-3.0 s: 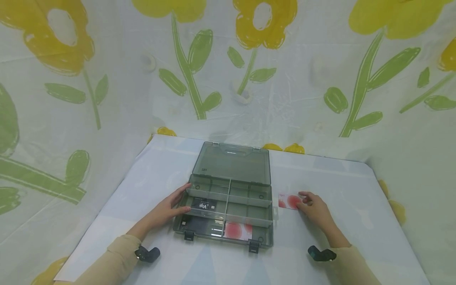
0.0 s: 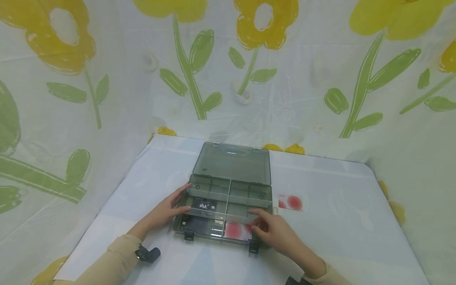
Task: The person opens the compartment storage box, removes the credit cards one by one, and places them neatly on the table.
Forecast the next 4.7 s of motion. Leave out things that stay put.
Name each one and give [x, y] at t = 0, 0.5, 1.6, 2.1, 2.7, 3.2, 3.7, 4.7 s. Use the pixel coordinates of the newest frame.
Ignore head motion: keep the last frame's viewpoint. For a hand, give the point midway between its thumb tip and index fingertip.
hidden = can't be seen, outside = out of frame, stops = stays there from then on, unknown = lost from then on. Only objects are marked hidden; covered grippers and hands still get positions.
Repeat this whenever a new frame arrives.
right hand: [248, 222] [243, 225] [244, 225] [244, 226] [246, 222] [241, 223] [236, 226] [246, 222]

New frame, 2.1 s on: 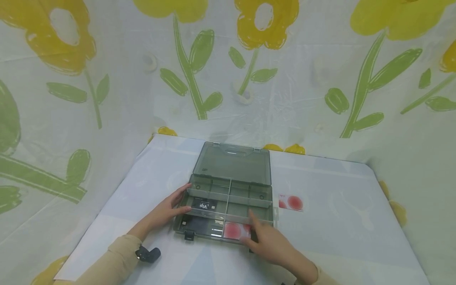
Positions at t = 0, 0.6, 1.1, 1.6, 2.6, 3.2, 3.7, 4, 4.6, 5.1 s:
red and white card: [237, 231] [238, 231] [237, 229] [237, 228] [241, 226] [250, 221] [262, 216] [269, 214] [291, 204] [307, 201]
right hand: [244, 226] [246, 222] [241, 223] [236, 226] [246, 222] [256, 219] [267, 213] [275, 210] [298, 200] [315, 198]

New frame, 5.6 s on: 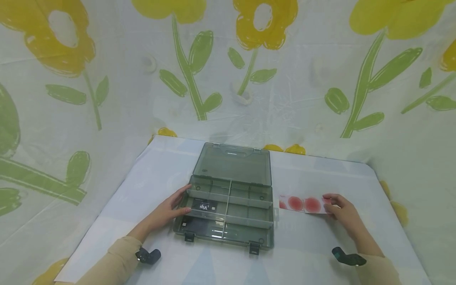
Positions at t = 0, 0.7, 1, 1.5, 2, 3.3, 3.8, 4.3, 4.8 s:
right hand: [324, 201] [323, 205] [323, 207] [324, 205] [323, 204] [296, 201] [277, 201] [259, 202] [238, 200]

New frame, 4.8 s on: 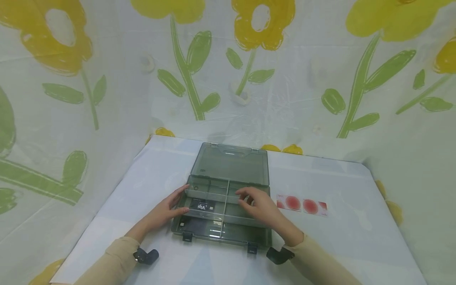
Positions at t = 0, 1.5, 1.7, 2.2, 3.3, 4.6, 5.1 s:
black VIP card: [202, 206] [199, 205] [199, 205] [197, 203] [195, 202] stops
right hand: [236, 200] [194, 203] [193, 204] [191, 205] [196, 198] stops

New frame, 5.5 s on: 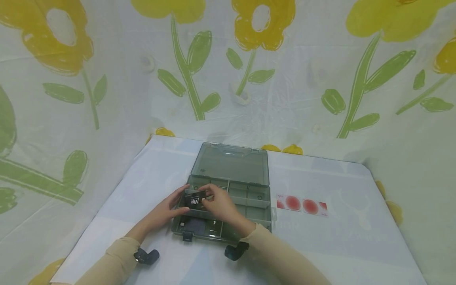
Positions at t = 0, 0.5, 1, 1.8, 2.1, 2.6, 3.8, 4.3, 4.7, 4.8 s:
black VIP card: [195, 200] [199, 199] [208, 197] [233, 198] [244, 200] [269, 202] [291, 220] stops
right hand: [198, 197] [204, 196] [212, 194] [238, 196] [250, 197] [275, 198] [298, 218] stops

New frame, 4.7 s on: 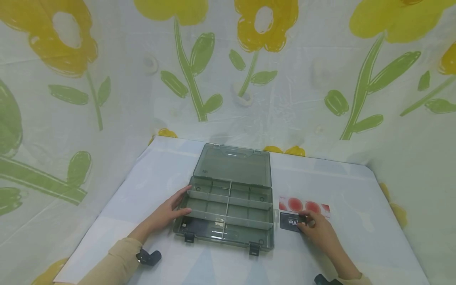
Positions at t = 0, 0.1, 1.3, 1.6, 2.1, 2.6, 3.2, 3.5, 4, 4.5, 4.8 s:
right hand: [299, 222] [299, 223] [297, 218] [293, 216] [282, 211] [263, 211] [231, 214] [215, 217] [198, 226] [192, 230] [190, 231]

